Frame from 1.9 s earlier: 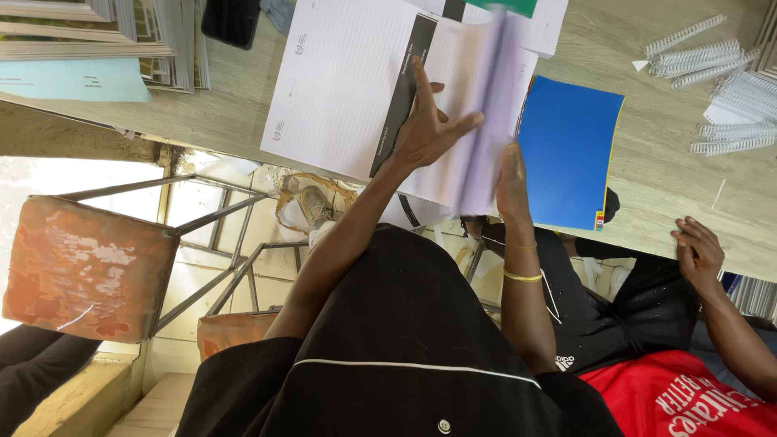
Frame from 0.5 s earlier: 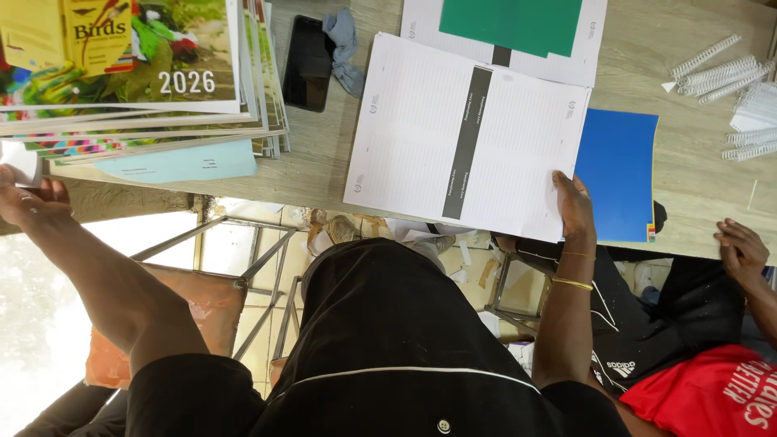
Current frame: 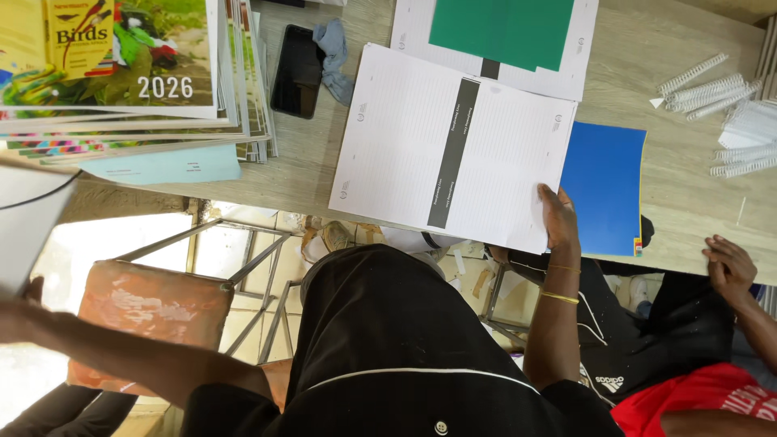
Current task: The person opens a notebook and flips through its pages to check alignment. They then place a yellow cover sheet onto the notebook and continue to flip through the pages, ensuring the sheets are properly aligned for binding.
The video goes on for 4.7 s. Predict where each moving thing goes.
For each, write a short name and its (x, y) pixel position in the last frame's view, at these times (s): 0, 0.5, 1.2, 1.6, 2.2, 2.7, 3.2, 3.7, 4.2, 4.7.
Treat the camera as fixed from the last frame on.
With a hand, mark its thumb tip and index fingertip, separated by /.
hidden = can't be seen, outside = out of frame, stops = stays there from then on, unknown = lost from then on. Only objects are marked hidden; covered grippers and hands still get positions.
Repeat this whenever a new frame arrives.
stack of lined sheets with black stripe: (454, 152) (447, 153) (446, 149) (452, 153) (440, 149) (450, 158) (449, 150) (463, 150) (457, 157) (487, 131)
small white paper pad: (66, 254) (130, 345) (635, 229) (700, 269) outside stops
right hand: (539, 184)/(541, 177) (536, 184)/(534, 176) (628, 236)/(601, 226) (685, 304)/(669, 290) (630, 254)/(632, 254) (537, 191)/(536, 179) (536, 184)/(536, 175) (561, 197)/(565, 173) (551, 181)/(542, 170) (583, 168)/(578, 157)

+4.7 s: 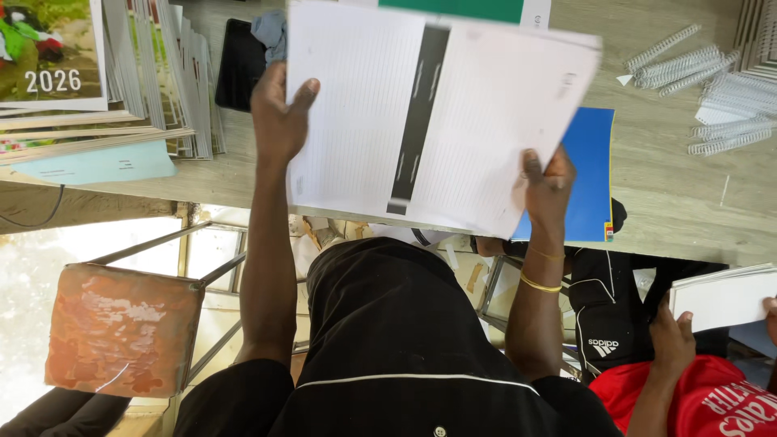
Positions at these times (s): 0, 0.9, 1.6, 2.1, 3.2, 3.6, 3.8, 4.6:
stack of lined sheets with black stripe: (420, 115) (452, 102) (456, 107) (445, 122) (465, 110) (455, 121) (454, 119) (447, 106)
left hand: (314, 81)/(307, 70) (308, 73)/(304, 75) (294, 54)/(293, 46) (298, 47)/(272, 39) (295, 96)/(309, 89) (315, 108)/(306, 83) (308, 97)/(306, 78) (327, 141)/(326, 129)
right hand: (527, 150)/(525, 139) (586, 157)/(599, 129) (620, 170)/(616, 174) (614, 155)/(621, 145) (642, 151)/(630, 160) (615, 163)/(610, 128) (617, 155)/(602, 165) (578, 192)/(590, 168)

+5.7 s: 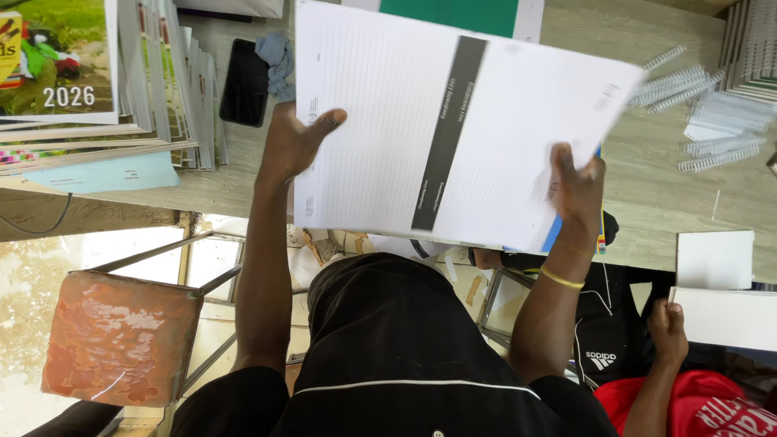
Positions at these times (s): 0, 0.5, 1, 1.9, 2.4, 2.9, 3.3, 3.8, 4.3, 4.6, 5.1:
stack of lined sheets with black stripe: (450, 131) (424, 152) (423, 151) (418, 153) (425, 152) (436, 125) (447, 146) (443, 132) (449, 134) (435, 126) (457, 137)
left hand: (350, 105)/(332, 116) (353, 129)/(337, 129) (350, 131)/(340, 133) (358, 126)/(334, 117) (352, 124)/(339, 125) (342, 113)/(334, 133) (332, 120)/(311, 124) (303, 109)/(292, 76) (310, 78)/(293, 39) (314, 139)/(323, 120) (319, 122)/(310, 81)
right hand: (559, 145)/(577, 151) (517, 153)/(500, 130) (446, 166)/(489, 134) (425, 171)/(454, 144) (503, 165)/(525, 161) (538, 155)/(538, 148) (575, 192)/(586, 164) (576, 182)/(582, 171) (582, 174)/(605, 141) (545, 206)/(547, 193) (598, 184)/(613, 158)

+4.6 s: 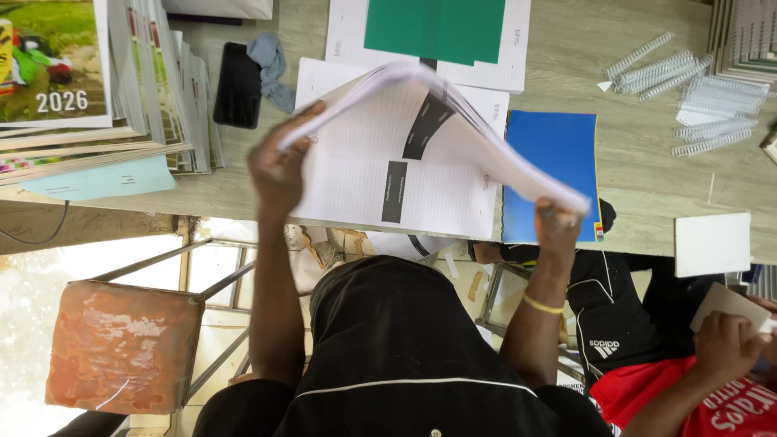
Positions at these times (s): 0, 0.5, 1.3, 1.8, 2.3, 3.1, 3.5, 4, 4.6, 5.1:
stack of lined sheets with black stripe: (427, 119) (449, 129) (436, 138) (440, 117) (442, 132) (445, 113) (443, 123) (442, 41) (432, 33) (437, 28)
left hand: (307, 136)/(315, 117) (311, 118)/(300, 79) (318, 118)/(287, 93) (318, 125)/(306, 108) (327, 122)/(302, 95) (335, 104)/(316, 88) (344, 131)/(324, 120) (361, 15)/(307, 22) outside outside
right hand: (541, 194)/(542, 181) (593, 170)/(606, 143) (582, 177)/(586, 148) (556, 182)/(569, 154) (577, 169)/(580, 136) (554, 153)/(605, 118) (519, 162)/(554, 128) (530, 46)/(552, 66) (516, 16)/(532, 33) (511, 22)/(519, 32)

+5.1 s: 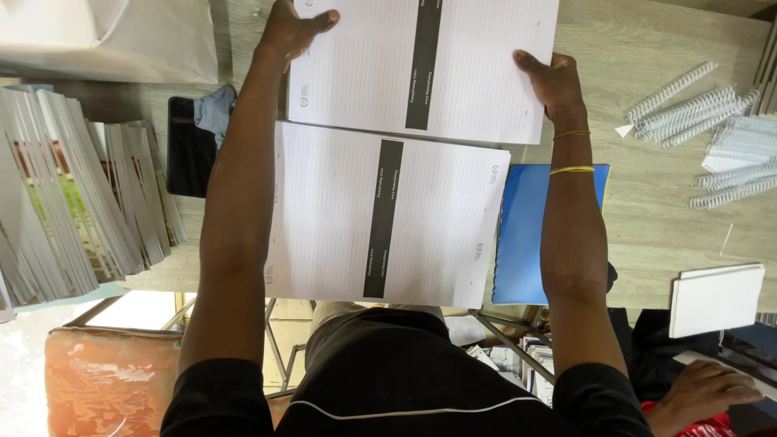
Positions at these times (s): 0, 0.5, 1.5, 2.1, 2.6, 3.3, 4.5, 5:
stack of lined sheets with black stripe: (384, 217) (384, 217) (384, 217) (384, 217) (384, 217) (384, 217) (388, 196) (384, 202)
left hand: (338, 9)/outside (307, 72)/(300, 78) (331, 122)/(331, 81) (291, 95)/(278, 80) (294, 105)/(287, 118) (278, 149)/(240, 129) (280, 255)/(268, 263) (275, 275)/(265, 249)
right hand: (514, 53)/(524, 64) (538, 111)/(542, 130) (517, 138)/(504, 133) (496, 130)/(490, 106) (431, 134)/(425, 100) (513, 247)/(506, 267) (475, 270)/(473, 280) (465, 287)/(466, 289)

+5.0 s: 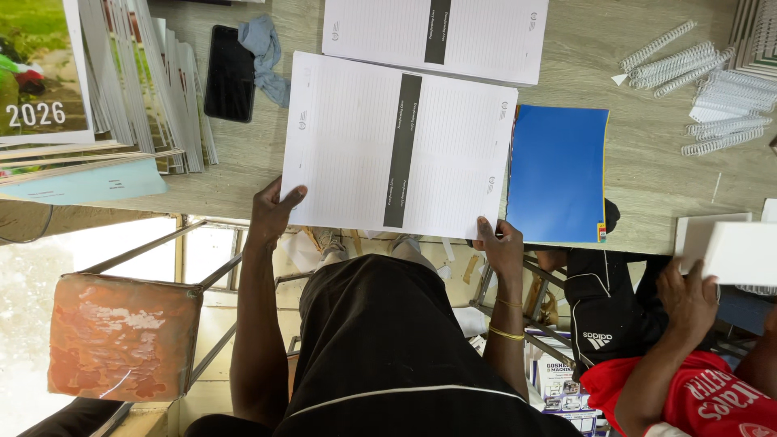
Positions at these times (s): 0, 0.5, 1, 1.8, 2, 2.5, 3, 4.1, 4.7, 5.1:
stack of lined sheets with black stripe: (437, 34) (437, 34) (443, 19) (438, 36) (436, 39) (444, 39) (439, 39) (446, 20) (447, 31) (447, 31)
left hand: (307, 187)/(296, 168) (302, 198)/(294, 180) (287, 196)/(262, 189) (339, 38)/(319, 43) (343, 41)/(321, 40) (398, 70)/(403, 38) (399, 66)/(396, 64) (333, 36)/(321, 33) (345, 108)/(338, 98) (347, 146)/(344, 135)
right hand: (481, 222)/(480, 228) (475, 156)/(485, 154) (404, 71)/(408, 45) (544, 54)/(539, 58) (534, 51)/(558, 68) (446, 77)/(453, 63) (446, 72)/(451, 69) (541, 53)/(558, 69) (508, 198)/(538, 183) (518, 195)/(524, 193)

